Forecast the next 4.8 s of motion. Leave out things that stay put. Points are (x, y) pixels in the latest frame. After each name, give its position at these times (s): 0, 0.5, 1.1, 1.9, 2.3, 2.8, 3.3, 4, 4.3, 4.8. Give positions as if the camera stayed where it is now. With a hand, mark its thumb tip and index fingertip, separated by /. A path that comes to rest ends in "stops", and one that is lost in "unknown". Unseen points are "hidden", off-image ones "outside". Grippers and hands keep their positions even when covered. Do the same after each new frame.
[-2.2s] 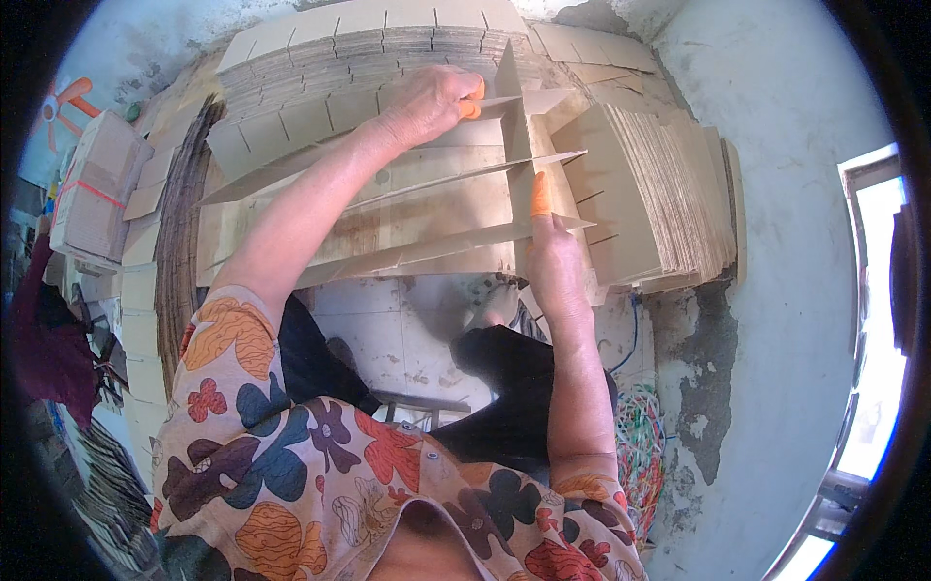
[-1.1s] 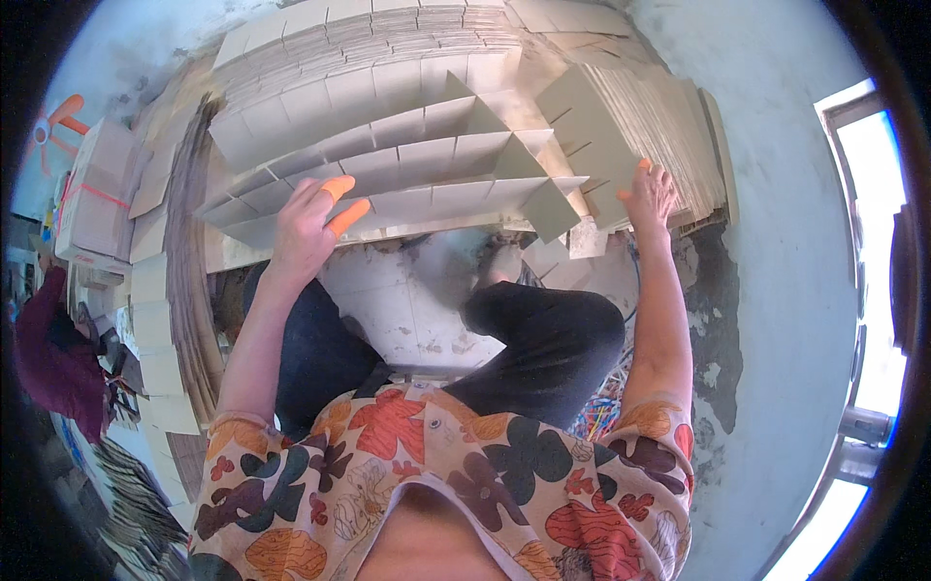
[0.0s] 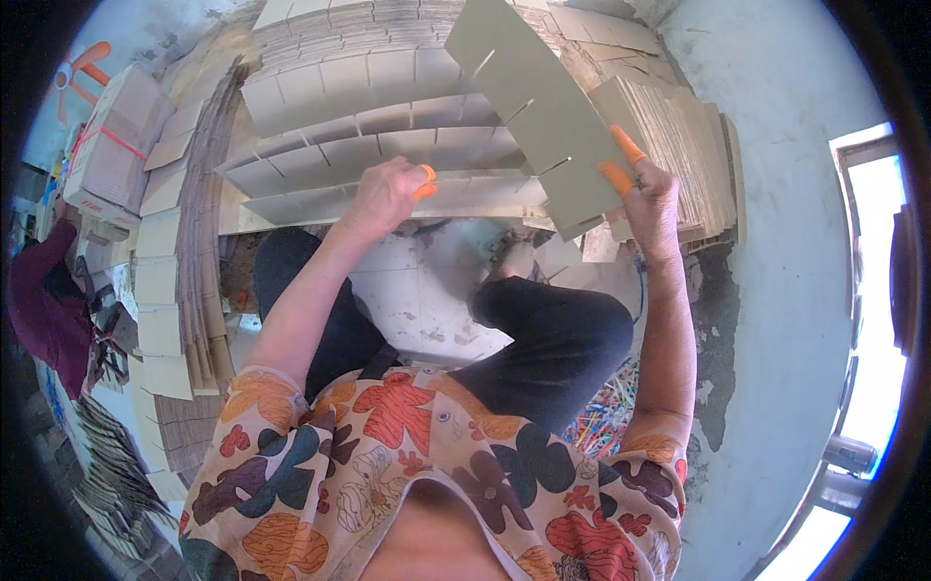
short slotted cardboard strip: (535, 116) (525, 114) (527, 123) (506, 139) (492, 133) (500, 145) stops
short slotted cardboard strip: hidden hidden hidden hidden hidden (613, 156) (649, 88) (473, 112) (452, 126) (445, 142)
left hand: (433, 190)/(427, 178) (443, 189)/(434, 181) (428, 136)/(430, 129) (434, 136)/(430, 127) (431, 98)/(423, 79) (421, 153)/(420, 132) (420, 184)/(410, 160) (421, 185)/(415, 184) (425, 185)/(422, 177) (423, 181)/(422, 170)
right hand: (603, 169)/(612, 137) (584, 174)/(596, 135) (589, 172)/(596, 132) (548, 191)/(543, 159) (541, 198)/(532, 167) (648, 195)/(663, 180) (662, 131)/(686, 108) (522, 145)/(519, 94) (498, 162)/(491, 133) (484, 195)/(469, 142)

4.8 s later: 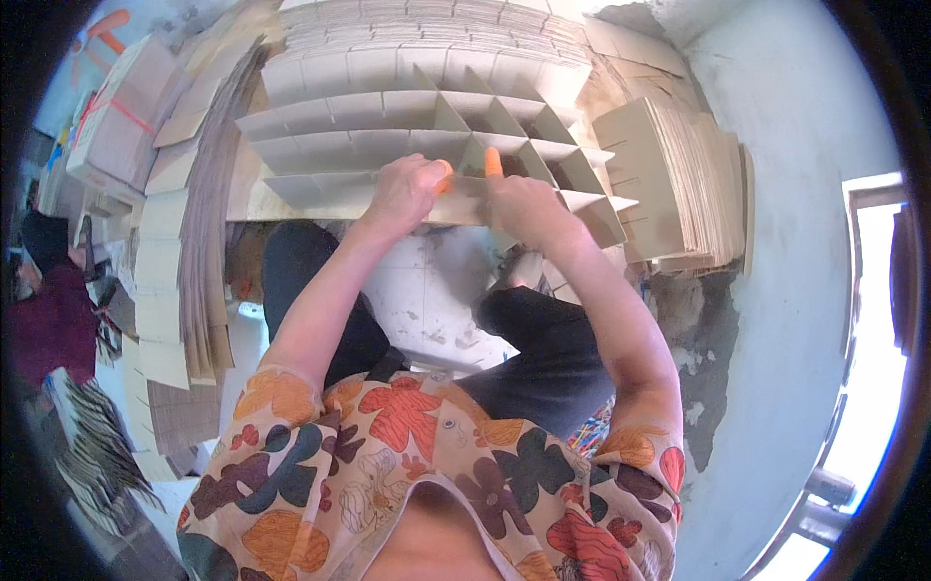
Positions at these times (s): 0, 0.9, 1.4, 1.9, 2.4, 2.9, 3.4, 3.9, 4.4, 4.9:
cardboard divider grid: (429, 151) (430, 153) (430, 153) (430, 153) (400, 149) (397, 147) (434, 147) (447, 149) stops
short slotted cardboard strip: hidden (643, 174) (668, 94) (472, 108) (429, 119) (421, 130) (422, 148) stops
short slotted cardboard strip: hidden hidden hidden hidden hidden hidden hidden (629, 173) (669, 117) (371, 104)
left hand: (442, 186)/(442, 174) (556, 568)/outside outside (394, 192)/(380, 159) (394, 186)/(387, 179) (396, 185)/(392, 179) (398, 185)/(396, 171) (379, 187)/(370, 154) (350, 184)/(338, 157) (345, 185)/(339, 178)
right hand: (503, 206)/(492, 150) (671, 208)/(684, 212) (690, 143)/(704, 135) (534, 153)/(545, 123) (483, 155)/(487, 110) (475, 164)/(479, 156) (479, 193)/(470, 165) (661, 228)/(680, 215) (675, 162)/(700, 142) (432, 148)/(439, 96)

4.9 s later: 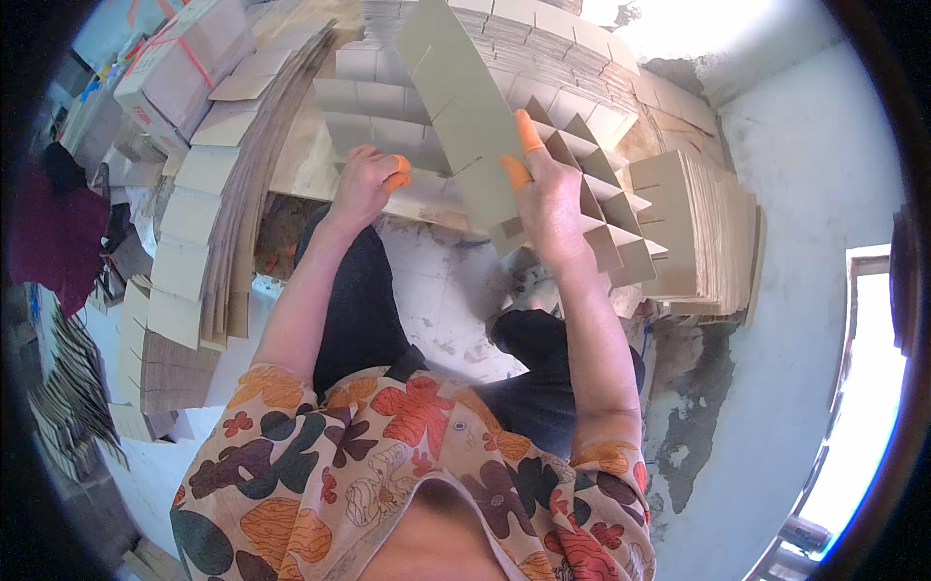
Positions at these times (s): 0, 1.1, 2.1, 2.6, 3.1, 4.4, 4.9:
cardboard divider grid: (502, 167) (498, 155) (497, 165) (497, 165) (497, 165) (524, 165) (483, 156)
short slotted cardboard strip: (458, 109) (445, 115) (437, 131) (433, 139) (433, 139) hidden hidden
short slotted cardboard strip: hidden hidden hidden (657, 216) (686, 223) (388, 112) (386, 140)
left hand: (407, 180)/(403, 171) (415, 178)/(413, 167) (409, 181)/(409, 152) (390, 179)/(390, 145) (389, 178)/(386, 149) (376, 172)/(373, 159) (378, 167)/(376, 156)
right hand: (506, 163)/(524, 118) (481, 173)/(489, 131) (657, 209)/(669, 187) (678, 269)/(695, 255) (707, 262)/(720, 261) (431, 127)/(423, 109) (401, 178)/(409, 170)

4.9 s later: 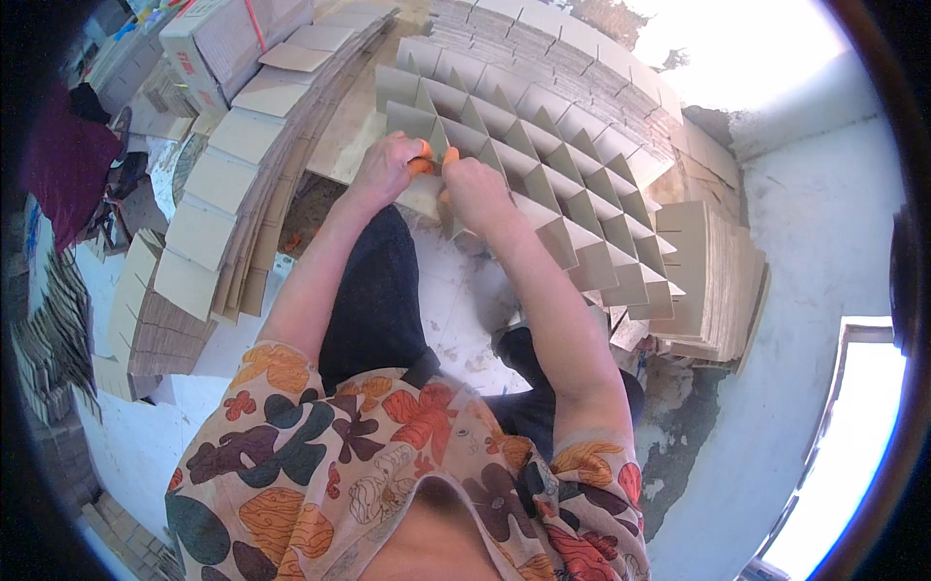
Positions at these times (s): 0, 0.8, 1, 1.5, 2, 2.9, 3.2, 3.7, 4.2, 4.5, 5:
cardboard divider grid: (524, 174) (494, 196) (504, 185) (227, 106) (255, 99) hidden hidden hidden hidden hidden hidden
short slotted cardboard strip: hidden (683, 269) (683, 269) (683, 269) (680, 264) (771, 231) (747, 219) (697, 192) (689, 193) (674, 184) (681, 178)
long slotted cardboard strip: hidden hidden hidden hidden hidden (551, 119) (543, 119) (537, 137) (533, 155) (571, 177) (577, 205)
left hand: (424, 167)/(425, 156) (462, 146)/(476, 137) (459, 151)/(471, 141) (232, 143)/(222, 125) (292, 134)/(270, 143) (576, 141)/(584, 112) (586, 136)/(597, 117) (594, 157)/(596, 153) (599, 173)/(606, 176) (616, 206)/(626, 208) (607, 146)/(611, 122)
right hand: (447, 183)/(455, 177) (523, 211)/(538, 213) (542, 208)/(554, 203) (624, 243)/(633, 226) (681, 314)/(702, 308) (727, 283)/(742, 285) (693, 256)/(715, 259) (664, 241)/(696, 230) (663, 242)/(701, 225) (647, 239)/(677, 222) (637, 250)/(676, 223)

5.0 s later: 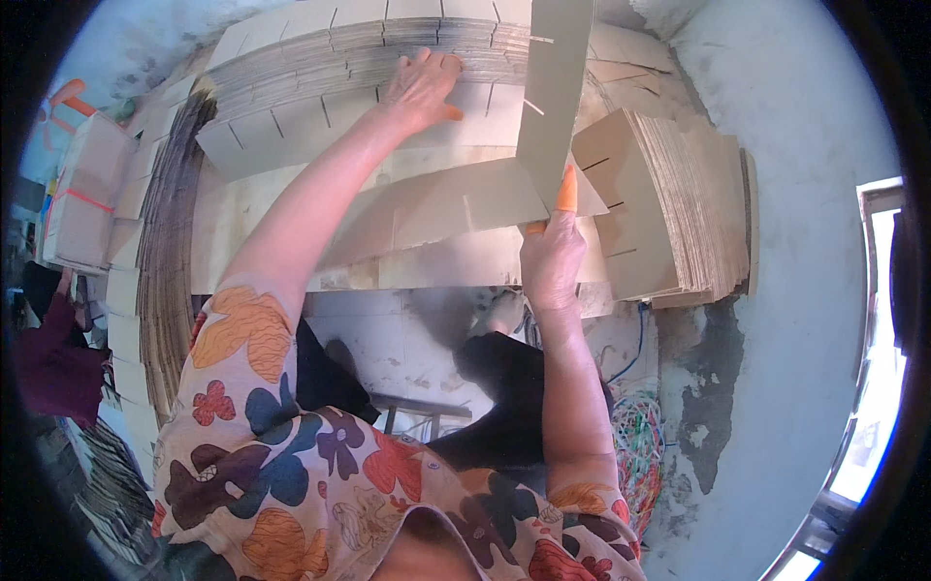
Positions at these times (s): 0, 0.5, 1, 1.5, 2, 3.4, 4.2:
short slotted cardboard strip: (553, 102) (543, 100) (529, 96) (557, 115) (535, 120) (533, 153) (534, 202)
long slotted cardboard strip: (422, 211) (426, 220) (421, 236) (426, 241) (428, 249) (417, 262) (400, 262)
long slotted cardboard strip: (364, 119) (354, 130) (354, 158) (418, 180) (426, 187) (416, 195) (379, 201)
long slotted cardboard strip: hidden hidden hidden (365, 112) (360, 117) (379, 133) (371, 159)
left hand: (458, 106)/(447, 76) (448, 100)/(452, 95) (474, 122)/(477, 122) (506, 155)/(486, 122) (448, 95)/(455, 73) (484, 88)/(489, 85) (438, 164)/(425, 132)
right hand: (539, 221)/(575, 165) (539, 216)/(578, 157) (540, 220)/(582, 162) (541, 231)/(575, 174) (538, 247)/(558, 186) (538, 247)/(560, 181) (594, 248)/(599, 209)

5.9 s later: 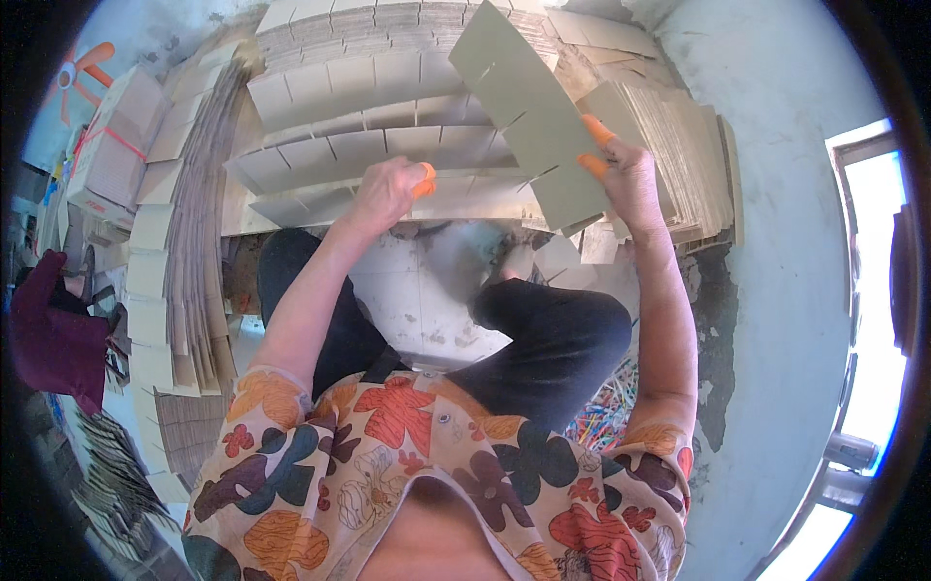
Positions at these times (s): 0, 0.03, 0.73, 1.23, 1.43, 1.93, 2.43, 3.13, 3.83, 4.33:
long slotted cardboard strip: (415, 199) (414, 200) (421, 181) (421, 181) (421, 181) (421, 181) (421, 181) (421, 181) (411, 187) (412, 185)
short slotted cardboard strip: (531, 116) (533, 117) (504, 126) (503, 132) (500, 128) (502, 133) (500, 147) (500, 147) hidden hidden
short slotted cardboard strip: hidden hidden hidden hidden hidden hidden (607, 153) (643, 95) (468, 109) (448, 128)
left hand: (432, 187)/(425, 178) (434, 187)/(426, 178) (407, 100)/(404, 98) (408, 97)/(405, 97) (410, 91)/(408, 90) (445, 143)/(432, 133) (439, 129)/(431, 105) (392, 177)/(381, 153) (423, 182)/(413, 174) (425, 175)/(419, 166)
right hand: (587, 161)/(588, 127) (586, 161)/(587, 128) (553, 161)/(546, 125) (549, 167)/(543, 138) (539, 164)/(528, 138) (536, 152)/(531, 136) (635, 156)/(645, 140) (661, 126)/(685, 95) (511, 148)/(510, 101) (485, 166)/(474, 127)

